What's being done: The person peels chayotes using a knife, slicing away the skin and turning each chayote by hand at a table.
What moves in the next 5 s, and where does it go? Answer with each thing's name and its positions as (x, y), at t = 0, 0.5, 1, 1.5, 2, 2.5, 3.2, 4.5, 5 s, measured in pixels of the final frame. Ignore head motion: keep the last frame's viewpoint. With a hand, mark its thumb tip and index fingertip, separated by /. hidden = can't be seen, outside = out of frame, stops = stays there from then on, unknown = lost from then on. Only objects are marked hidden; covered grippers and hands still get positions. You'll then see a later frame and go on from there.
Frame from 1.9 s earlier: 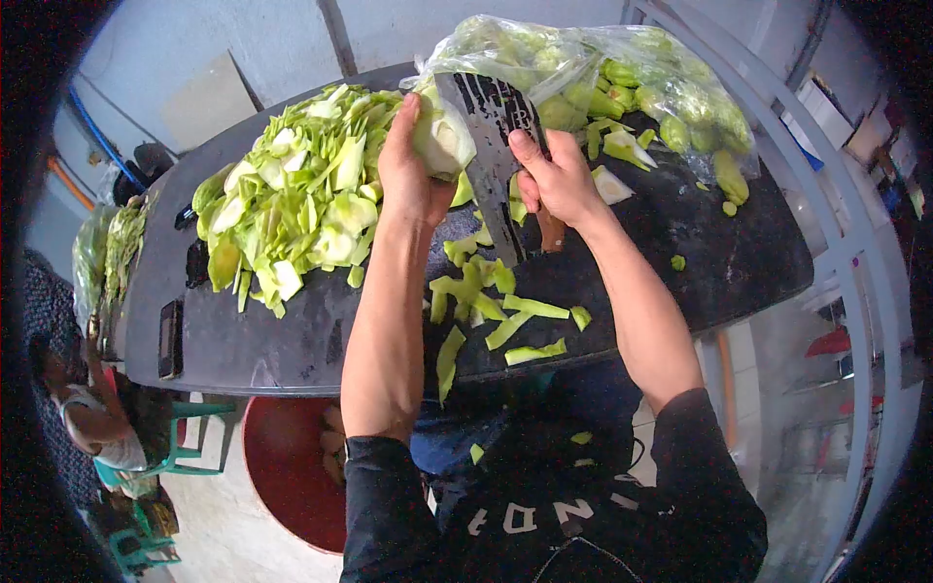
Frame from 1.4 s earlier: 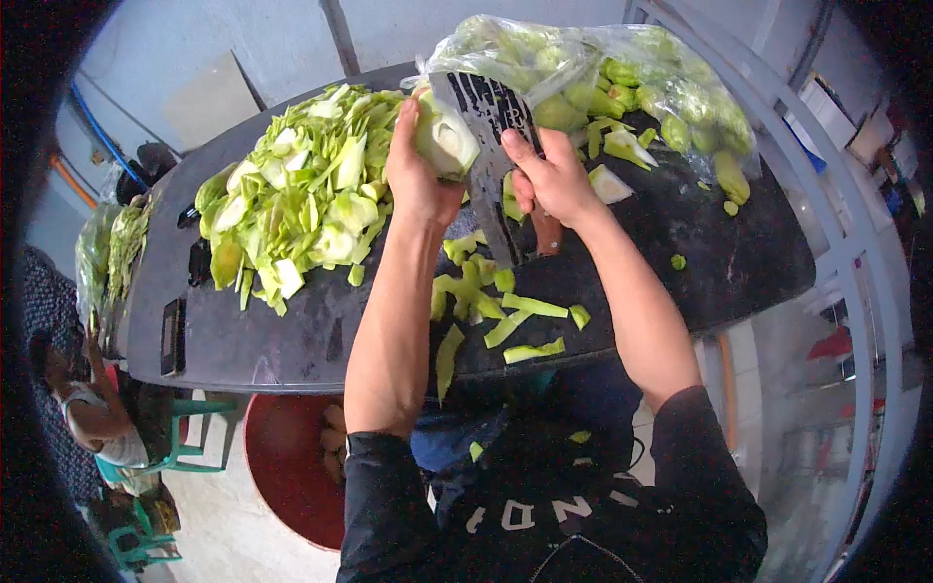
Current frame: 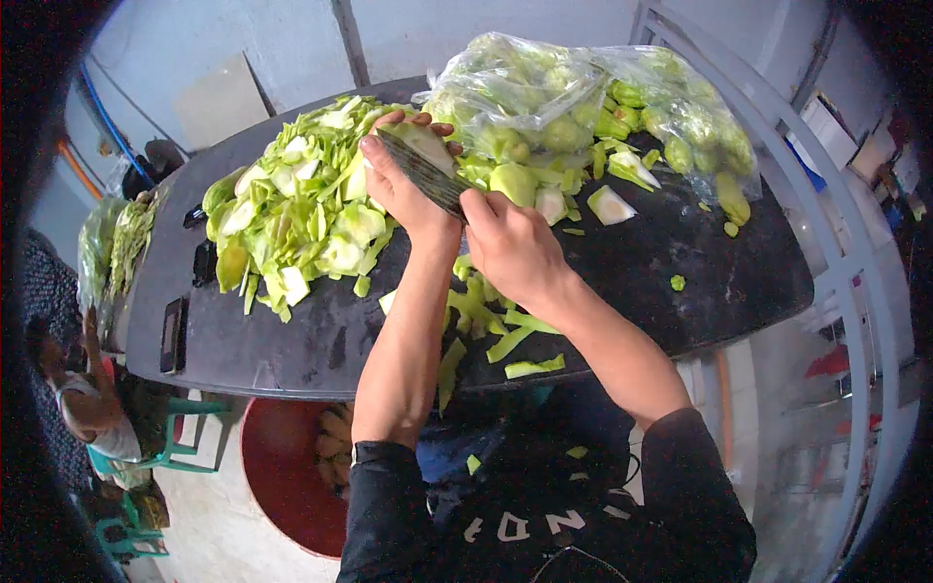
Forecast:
cleaver with wooden handle: (430, 178) (459, 152) (523, 159) (571, 123) (579, 122) (546, 124) (550, 129) (507, 185) (499, 190)
peeled chayote half: (418, 146) (425, 134) (464, 147) (417, 162) (249, 360) hidden hidden hidden hidden
peeled chayote half: hidden hidden (466, 205) (466, 205) (466, 205) (466, 205) hidden (418, 143) (425, 165)
left hand: (363, 142)/(406, 118) (429, 127)/(427, 103) (449, 125)/(454, 104) (388, 143)/(412, 140) (251, 364)/(243, 333) (394, 458)/(402, 460) (482, 210)/(464, 183) (380, 116)/(415, 98) (394, 126)/(434, 115)
right hand: (474, 224)/(474, 209) (487, 195)/(493, 187) (532, 175)/(537, 171) (574, 145)/(580, 138) (588, 139)/(595, 133) (564, 156)/(581, 142) (562, 158)/(578, 153) (518, 167)/(521, 187) (510, 173)/(513, 187)

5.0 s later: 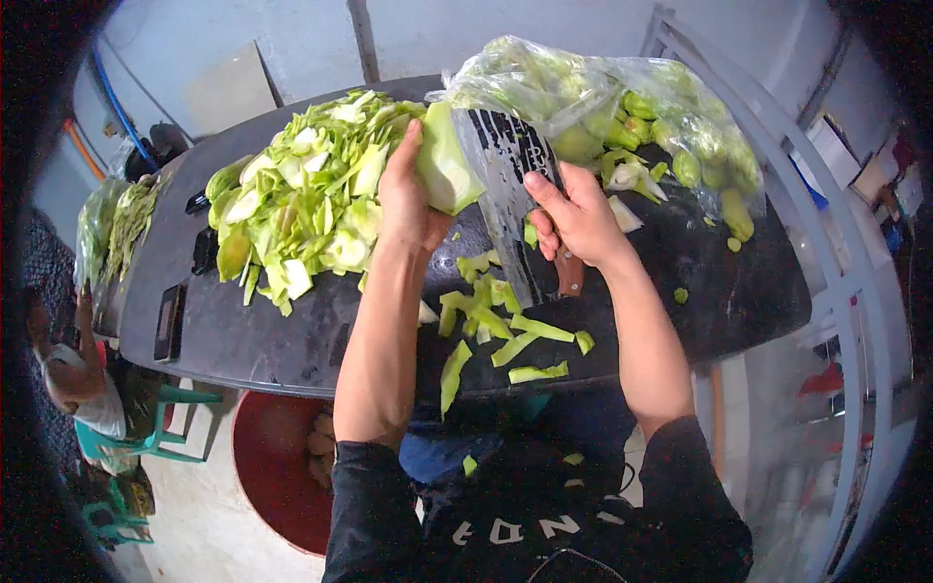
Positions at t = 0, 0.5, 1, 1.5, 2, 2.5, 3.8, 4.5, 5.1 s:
cleaver with wooden handle: (515, 194) (517, 181) (527, 191) (517, 175) (450, 198) (430, 211) (566, 137) (588, 137) (639, 125)
peeled chayote half: (445, 163) (470, 167) (476, 173) (464, 169) (391, 160) (407, 157) (423, 173) hidden hidden
white chayote core wedge: (427, 312) (427, 312) (427, 312) (427, 312) (427, 312) (427, 312) (427, 312) (427, 312) (432, 292)
left hand: (413, 122)/(453, 114) (429, 133)/(468, 124) (440, 131)/(481, 127) (421, 130)/(470, 121) (333, 161)/(380, 124) (351, 165)/(392, 127) (379, 147)/(430, 141) (380, 463)/(390, 464) (467, 338)/(464, 279)
right hand: (527, 177)/(528, 192) (529, 171)/(536, 191) (536, 171)/(546, 191) (520, 180)/(534, 191) (488, 233)/(491, 222) (471, 248)/(474, 231) (578, 168)/(587, 162) (591, 166)/(604, 157) (628, 155)/(649, 120)

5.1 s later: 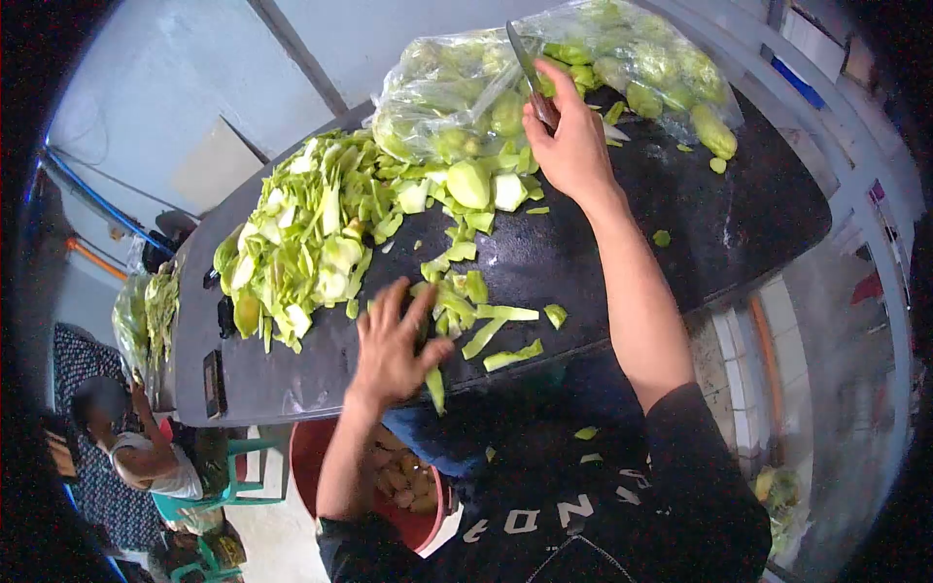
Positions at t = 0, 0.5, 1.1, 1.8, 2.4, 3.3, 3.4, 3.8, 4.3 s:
cleaver with wooden handle: (531, 80) (538, 84) (526, 98) (537, 93) (415, 193) (405, 221) stops
peeled chayote half: (468, 184) (468, 184) (468, 184) (419, 188) (375, 193) (333, 206) (334, 205) (320, 212) (334, 210)
bunch of green peel strips: (466, 313) (465, 305) (453, 246) (450, 224) stops
white chayote core wedge: (382, 305) (382, 293) (364, 294) stops
left hand: (438, 337)/(419, 285) (492, 361)/(501, 335) (518, 312)/(521, 259) (482, 180)/(462, 150) (339, 182)/(370, 166) (301, 205)/(324, 175) (300, 207)/(322, 178) (284, 212)/(303, 174) (294, 202)/(319, 171)
right hand: (531, 115)/(541, 70) (536, 116)/(549, 75) (521, 121)/(533, 75) (530, 116)/(542, 75) (432, 178)/(425, 167) (424, 196)/(416, 198) (424, 199)/(416, 203) (428, 196)/(429, 211) (427, 200)/(434, 216)

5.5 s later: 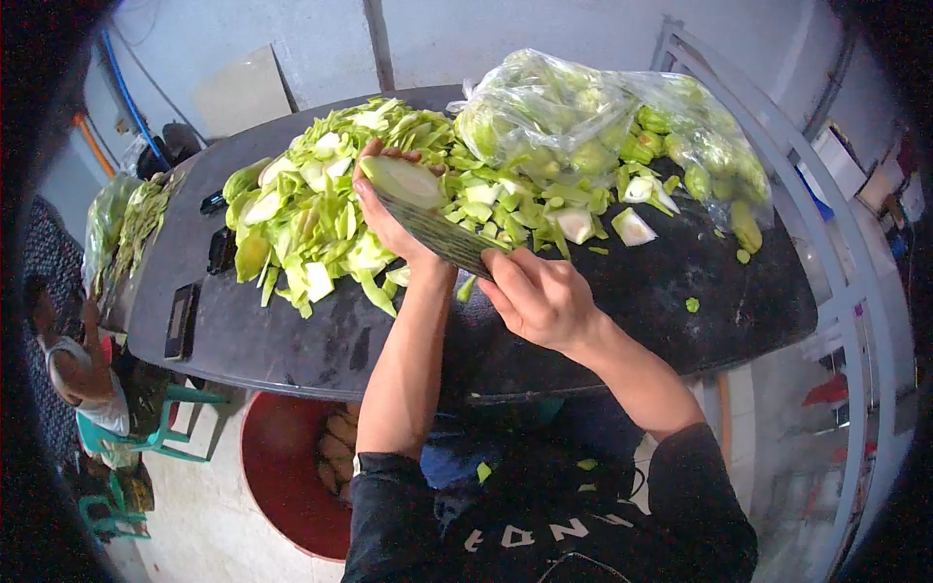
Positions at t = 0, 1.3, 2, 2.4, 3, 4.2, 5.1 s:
cleaver with wooden handle: (445, 236) (518, 194) (549, 202) (537, 214) (549, 212) (536, 211) (534, 214)
peeled chayote half: (404, 182) (468, 161) (442, 174) (449, 178) (460, 183) (490, 193) (503, 192)
left hand: (350, 184)/(375, 144) (452, 160)/(442, 133) (393, 151)/(446, 129) unknown
right hand: (482, 285)/(488, 257) (552, 213)/(565, 229) (582, 195)/(578, 215) (571, 205)/(571, 225) (584, 203)/(584, 222) (565, 200)/(561, 223) (554, 202)/(550, 221)

